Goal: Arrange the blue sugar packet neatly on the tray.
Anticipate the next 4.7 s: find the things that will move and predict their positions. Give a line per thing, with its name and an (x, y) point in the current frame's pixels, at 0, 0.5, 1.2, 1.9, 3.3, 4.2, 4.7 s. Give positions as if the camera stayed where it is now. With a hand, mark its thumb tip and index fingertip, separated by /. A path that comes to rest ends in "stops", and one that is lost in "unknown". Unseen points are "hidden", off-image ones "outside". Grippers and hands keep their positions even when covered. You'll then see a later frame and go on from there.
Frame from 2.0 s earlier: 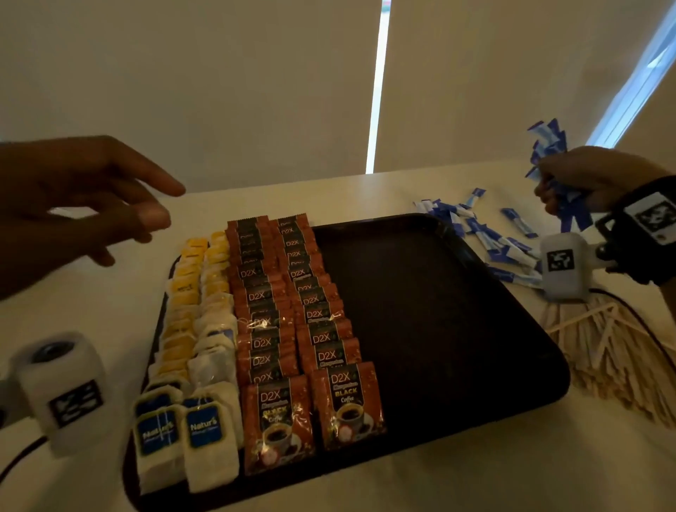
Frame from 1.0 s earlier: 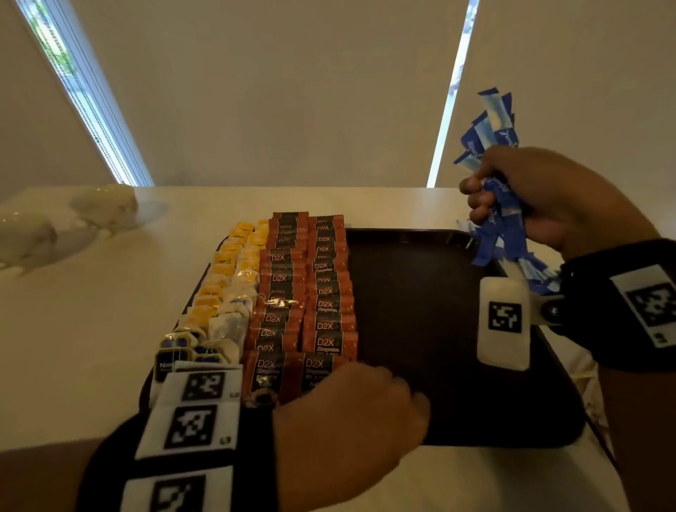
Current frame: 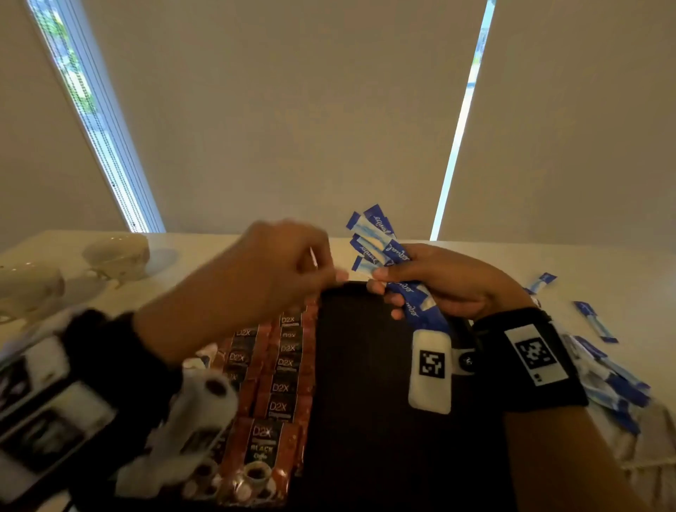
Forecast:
bunch of blue sugar packets: (399, 269) (412, 260) (387, 285) (407, 262) (374, 228) (374, 242) (389, 234)
pair of blue sugar packets: hidden hidden hidden (326, 241) (338, 229) (324, 273) (332, 258)
left hand: (358, 273)/(341, 279) (370, 240)/(365, 247) (340, 250)/(338, 222) (308, 216)/(307, 218) (344, 239)/(341, 233) (325, 274)/(323, 282) (348, 260)/(335, 212)
right hand: (371, 270)/(356, 265) (381, 244)/(370, 249) (352, 269)/(343, 284) (374, 222)/(363, 249) (338, 210)/(341, 230) (335, 231)/(343, 245) (355, 220)/(359, 227)

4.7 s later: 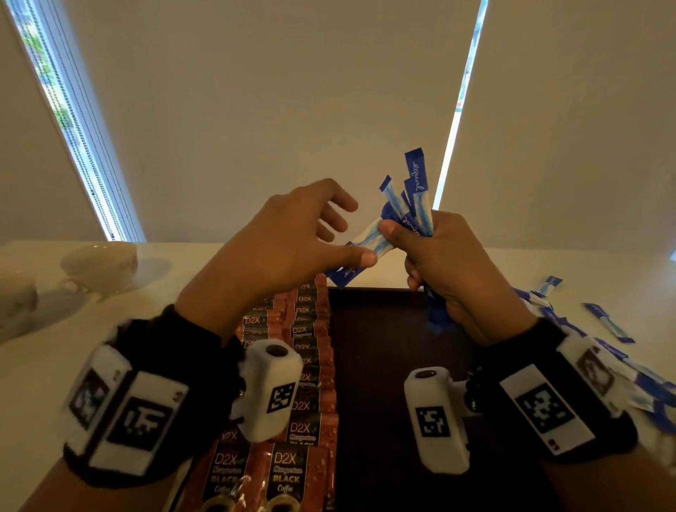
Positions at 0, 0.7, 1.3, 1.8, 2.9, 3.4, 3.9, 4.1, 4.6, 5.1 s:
bunch of blue sugar packets: (417, 230) (438, 224) (432, 224) (462, 215) (562, 188) (560, 185) (547, 189) (533, 194) (515, 197) (456, 238)
pair of blue sugar packets: (357, 257) (371, 244) (368, 259) (398, 216) (372, 303) (370, 312) (371, 313) (370, 313) (369, 310) (355, 309)
left hand: (383, 256)/(360, 207) (406, 198)/(386, 216) (396, 234)/(380, 243) (382, 220)/(379, 221) (362, 296)/(344, 283) (390, 307)/(394, 303) (363, 316)/(364, 307) (367, 313)/(379, 304) (361, 313)/(372, 305) (388, 241)/(386, 242)
right hand: (381, 216)/(383, 224) (400, 205)/(408, 219) (390, 213)/(402, 228) (430, 188)/(429, 199) (533, 157)/(517, 167) (529, 158)/(515, 170) (518, 161)/(506, 173) (504, 167)/(493, 178) (479, 172)/(471, 183) (418, 213)/(402, 233)

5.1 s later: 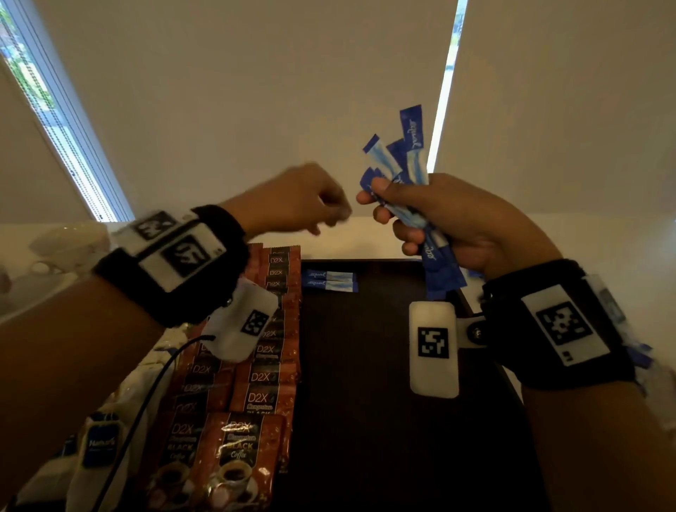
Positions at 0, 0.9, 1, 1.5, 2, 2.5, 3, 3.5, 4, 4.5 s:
bunch of blue sugar packets: (412, 203) (356, 253) (359, 257) (383, 222) (375, 212) (403, 236) (390, 279) (382, 272) (368, 271) (365, 262)
pair of blue sugar packets: hidden (321, 259) (318, 259) (298, 221) (301, 215) (337, 249) (342, 304) (339, 299) (329, 294) (329, 297)
left hand: (351, 209)/(352, 211) (307, 242)/(309, 237) (304, 244)/(302, 241) (270, 204)/(261, 206) (276, 200)/(266, 201) (269, 184)/(272, 180) (210, 127)/(213, 122) (210, 127)/(218, 123) (217, 132)/(225, 130) (221, 142)/(228, 142)
right hand: (371, 177)/(357, 200) (310, 238)/(295, 270) (312, 243)/(300, 272) (338, 214)/(341, 236) (333, 214)/(345, 224) (363, 240)/(375, 255) (367, 303)/(378, 305) (364, 297)/(374, 300) (352, 292)/(361, 293) (351, 283)/(366, 285)

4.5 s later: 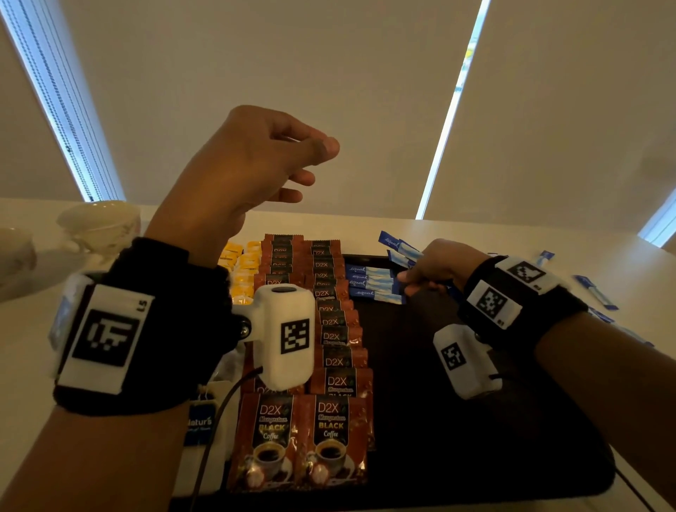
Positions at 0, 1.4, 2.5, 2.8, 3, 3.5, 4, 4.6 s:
bunch of blue sugar packets: (414, 259) (416, 260) (389, 245) (408, 250) (418, 247) (434, 248) stops
pair of blue sugar packets: hidden hidden hidden (366, 211) (369, 207) (381, 201) (378, 212) (384, 200)
left hand: (337, 131)/(334, 132) (338, 143)/(335, 144) (352, 206)/(354, 201) (350, 202)/(350, 198) (345, 193)/(350, 185) (354, 214)/(366, 178) (376, 222)/(379, 176) (375, 177)/(364, 182)
right hand: (398, 278)/(414, 280) (398, 280)/(412, 283) (360, 222)/(341, 249) (383, 204)/(361, 239) (397, 203)/(368, 235) (403, 199)/(388, 228) (400, 202)/(384, 231) (393, 196)/(385, 237)

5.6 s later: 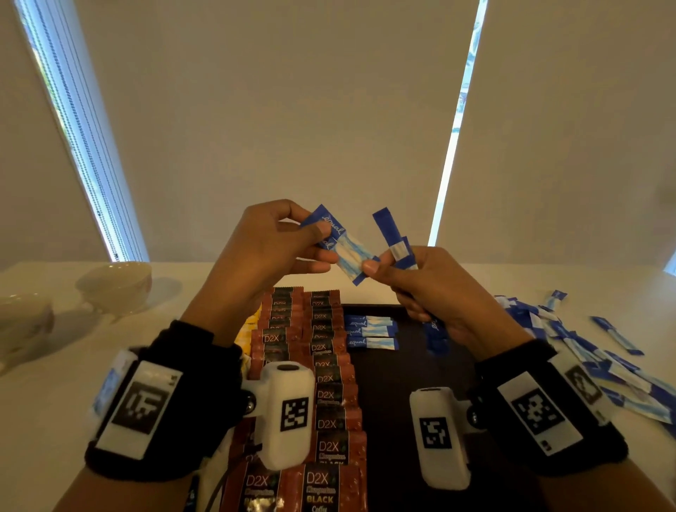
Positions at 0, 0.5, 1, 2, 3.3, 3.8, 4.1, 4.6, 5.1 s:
bunch of blue sugar packets: (408, 269) (434, 267) (424, 336) (378, 319) (387, 321) (392, 295) (407, 300) (417, 298) (421, 271)
pair of blue sugar packets: (341, 245) (372, 258) (383, 359) (374, 359) stops
left hand: (328, 221)/(324, 226) (340, 223)/(327, 216) (321, 196)/(300, 177) (330, 209)/(310, 188) (330, 210)/(312, 191) (333, 217)/(323, 204) (354, 260)/(355, 248) (345, 259)/(343, 255) (336, 252)/(343, 243)
right hand: (366, 255)/(369, 272) (392, 264)/(401, 277) (408, 360)/(418, 369) (370, 358)/(371, 345) (386, 352)/(392, 333) (371, 314)/(384, 315) (354, 269)/(357, 298) (395, 216)/(372, 262) (409, 233)/(389, 230)

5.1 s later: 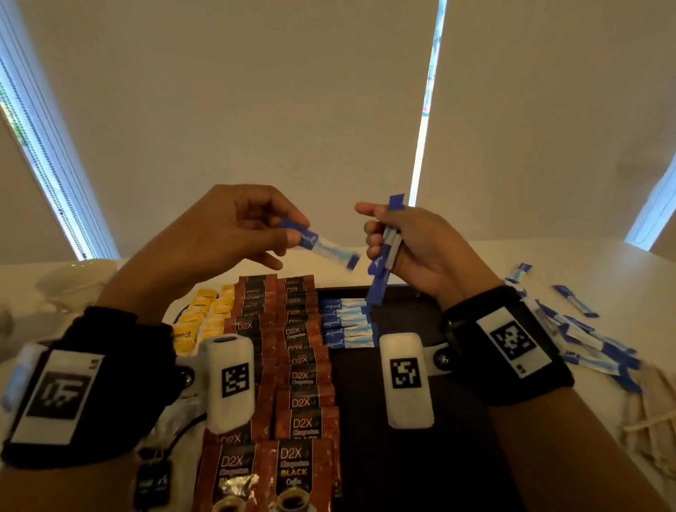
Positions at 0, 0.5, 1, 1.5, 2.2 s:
bunch of blue sugar packets: (387, 249) (354, 245) (381, 257) (382, 260) (379, 262)
pair of blue sugar packets: (320, 244) (335, 271) (318, 237) (296, 215) (295, 213)
left hand: (299, 234)/(305, 224) (326, 251)/(322, 253) (296, 219)/(290, 220) (269, 193)/(259, 185) (276, 190)/(267, 173)
right hand: (374, 213)/(353, 211) (358, 192)/(327, 202) (338, 211)/(335, 234) (325, 225)/(335, 241) (324, 224)/(328, 242)

